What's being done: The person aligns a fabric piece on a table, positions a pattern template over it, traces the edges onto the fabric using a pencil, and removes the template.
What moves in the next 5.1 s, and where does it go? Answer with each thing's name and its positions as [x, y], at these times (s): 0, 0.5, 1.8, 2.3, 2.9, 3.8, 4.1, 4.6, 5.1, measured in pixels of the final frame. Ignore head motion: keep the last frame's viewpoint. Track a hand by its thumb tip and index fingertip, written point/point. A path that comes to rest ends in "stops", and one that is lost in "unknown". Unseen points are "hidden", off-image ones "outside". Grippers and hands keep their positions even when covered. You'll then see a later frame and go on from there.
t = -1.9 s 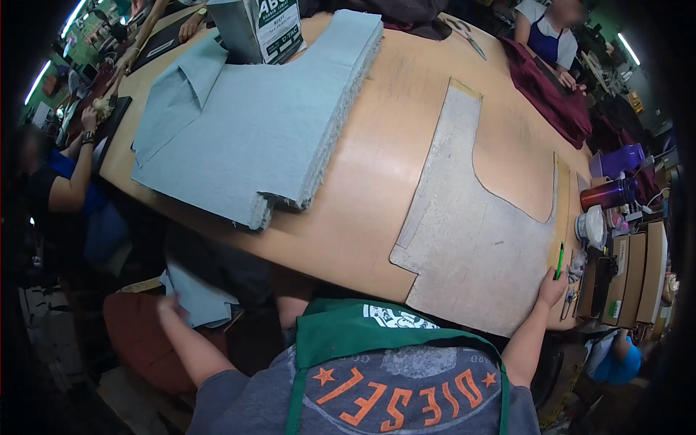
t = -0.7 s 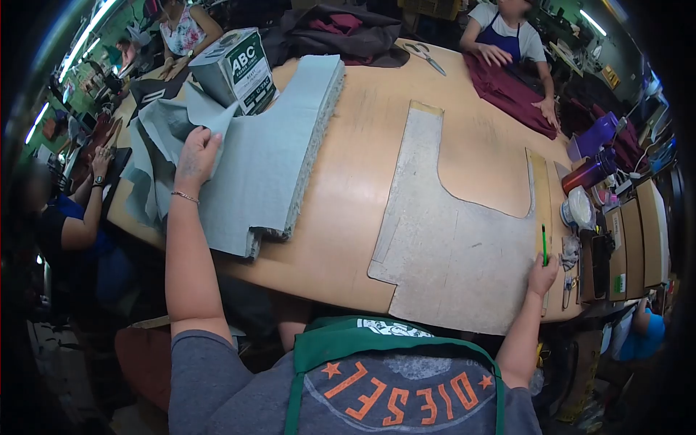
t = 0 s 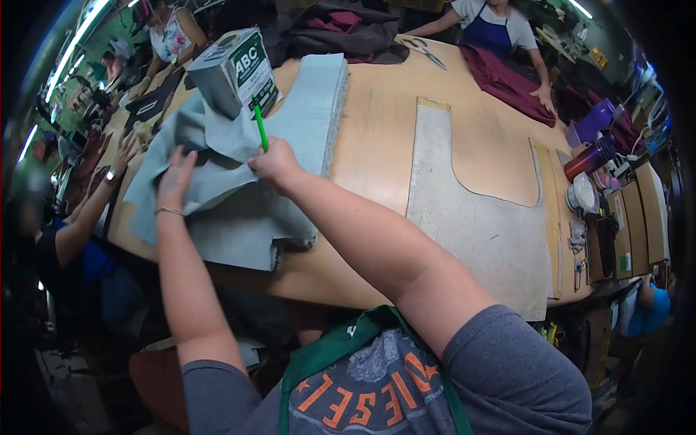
green pencil: [262, 129] [571, 192] [556, 264] [643, 271] [607, 188] [557, 255] [545, 239] [522, 229] [522, 228]
light blue U-shaped fabric piece: [241, 179] [406, 211] [436, 246] [467, 283] [467, 160] [454, 244] [450, 244] [442, 242] [441, 246]
left hand: [198, 158]/[192, 153] [185, 172]/[173, 161] [371, 236]/[368, 236] [371, 214]/[384, 180] [389, 112]/[397, 109] [382, 240]/[376, 243] [371, 247]/[358, 252] [405, 207]/[391, 189] [412, 110]/[389, 109]
right hand: [249, 161]/[260, 157] [544, 197]/[542, 192] [536, 278]/[547, 282] [620, 263]/[619, 273] [589, 191]/[594, 199] [549, 269]/[555, 274] [545, 249]/[548, 248] [525, 245]/[529, 235] [525, 243]/[529, 234]

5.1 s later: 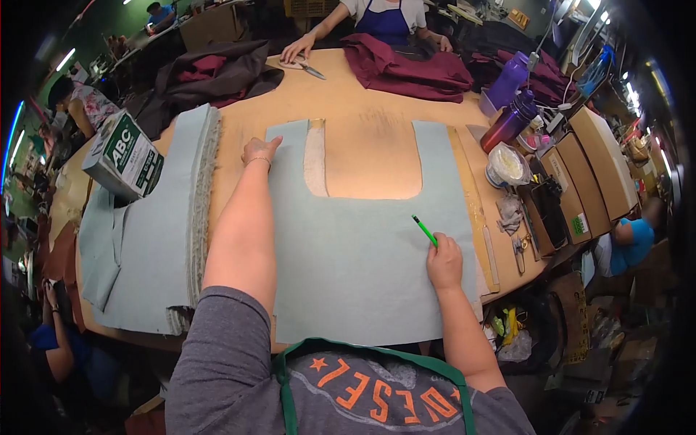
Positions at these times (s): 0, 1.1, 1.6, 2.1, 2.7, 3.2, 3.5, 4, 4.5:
green pencil: [426, 232] [423, 226] [496, 237] [506, 216] [607, 239] [594, 297] [584, 318] [594, 356] [606, 369]
beige U-shaped pattern template: [315, 161] [315, 161] [462, 267] [464, 253] [507, 202] [536, 213] [544, 229] [571, 247] [565, 246]
light blue U-shaped fabric piece: [357, 263] [359, 264] [341, 257] [332, 253] [327, 253] [339, 244] [343, 254] [344, 242] [342, 239]
left hand: [280, 140]/[261, 145] [308, 248]/[292, 222] [269, 246]/[251, 222] [295, 281]/[270, 244] [303, 291]/[283, 248] [360, 291]/[352, 255] [367, 178]/[359, 163] [433, 267]/[425, 227] [427, 266]/[419, 226]
right hand: [433, 246]/[436, 236] [432, 241]/[435, 234] [493, 250]/[498, 249] [494, 232]/[492, 222] [582, 234]/[588, 224] [575, 275]/[583, 267] [567, 298]/[577, 291] [582, 335]/[593, 328] [596, 347]/[606, 341]

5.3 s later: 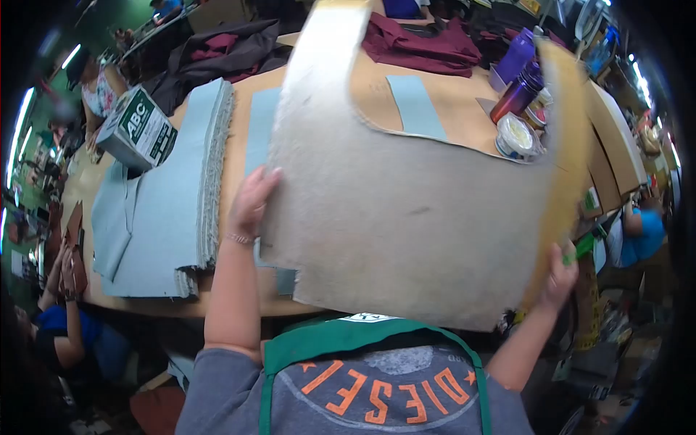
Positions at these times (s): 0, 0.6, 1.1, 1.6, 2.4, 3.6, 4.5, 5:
green pencil: [582, 246] [454, 166] [449, 166] [452, 172] [456, 171] stops
beige U-shaped pattern template: [413, 217] [354, 208] [351, 209] [359, 216] [341, 213] [361, 212] [342, 217] [344, 217]
left hand: [278, 170]/[286, 169] [260, 202]/[248, 186] [269, 209]/[246, 186] [272, 218]/[243, 188] [272, 223]/[242, 191] [272, 224]/[244, 190] [274, 223]/[245, 199] [274, 224]/[244, 198]
right hand: [556, 248]/[560, 235] [449, 179]/[458, 173] [447, 176]/[458, 170] [448, 186]/[457, 169] [453, 184]/[459, 169] stops

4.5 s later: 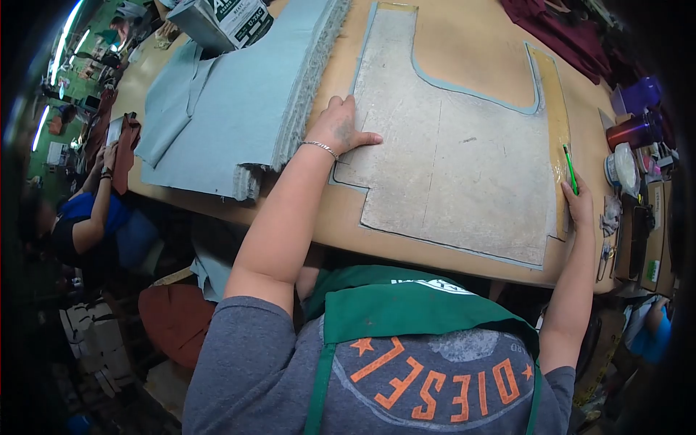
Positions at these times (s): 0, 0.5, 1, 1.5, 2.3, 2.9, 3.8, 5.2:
green pencil: [571, 170] [571, 170] [571, 172] [571, 173] [571, 171] [571, 171] [480, 237] [399, 177]
left hand: [378, 144]/[347, 105] [378, 144]/[347, 104] [377, 142]/[348, 95] [376, 143]/[346, 96] [376, 142]/[353, 106] [374, 141]/[356, 106] [364, 147]/[357, 121] [329, 168]/[347, 125]

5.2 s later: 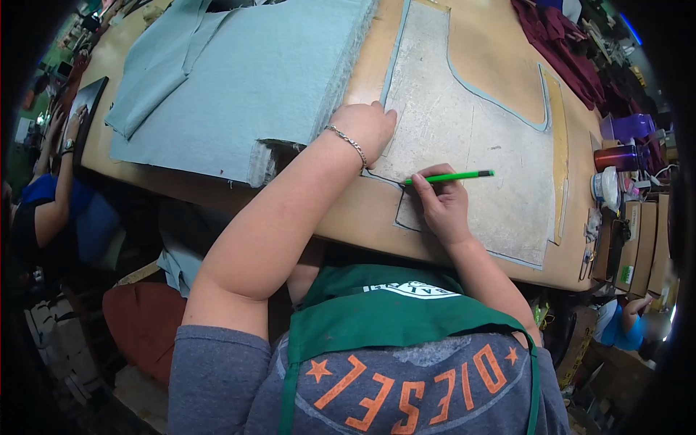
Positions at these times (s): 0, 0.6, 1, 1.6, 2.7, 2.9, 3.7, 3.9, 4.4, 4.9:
green pencil: [448, 177] [463, 222] [454, 242] [563, 268] [454, 234] [497, 243] [572, 261] [569, 260] stops
left hand: [361, 157]/[386, 113] [363, 156]/[388, 116] [474, 196]/[484, 161] [477, 225]/[494, 174] [415, 218]/[434, 151] [414, 220]/[434, 151] [495, 229]/[514, 199] [530, 254]/[541, 245] stops
right hand: [410, 177]/[415, 178] [430, 218]/[433, 216] [418, 236]/[427, 231] [547, 262]/[548, 262] [425, 233]/[433, 229] [472, 241]/[478, 239] [566, 250]/[564, 250] [561, 248]/[560, 248] [558, 250]/[558, 252] [554, 252]/[556, 253]

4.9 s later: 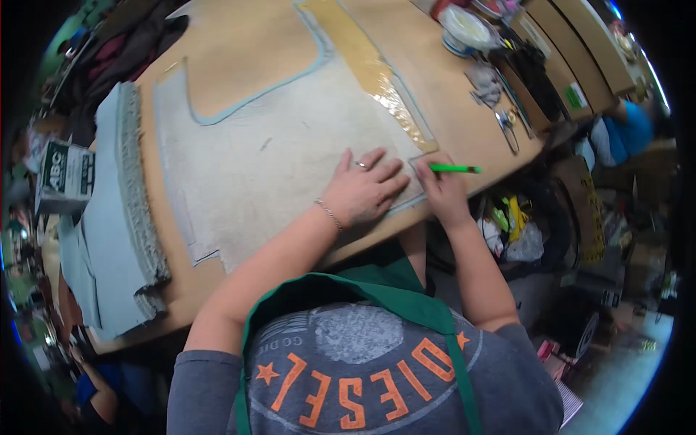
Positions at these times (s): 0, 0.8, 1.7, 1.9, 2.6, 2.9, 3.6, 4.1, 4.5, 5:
green pencil: [448, 169] [196, 167] [240, 112] [188, 163] [188, 160] stops
light blue U-shaped fabric piece: [264, 91] [264, 91] [264, 91] [264, 91] [277, 125] [276, 126] [276, 124] [276, 126] [276, 127] [245, 94]
left hand: [389, 196]/[404, 177] [239, 210]/[216, 183] [235, 204]/[214, 182] [149, 169]/[149, 168] [179, 61]/[177, 59] [177, 62]/[178, 60] [176, 55]/[181, 53] [174, 61]/[180, 56] [174, 61]/[181, 56] [129, 90]/[131, 88]
right hand: [420, 170]/[425, 169] [195, 194]/[199, 190] [259, 122]/[260, 111] [211, 153]/[209, 149] [209, 157]/[207, 148] unknown

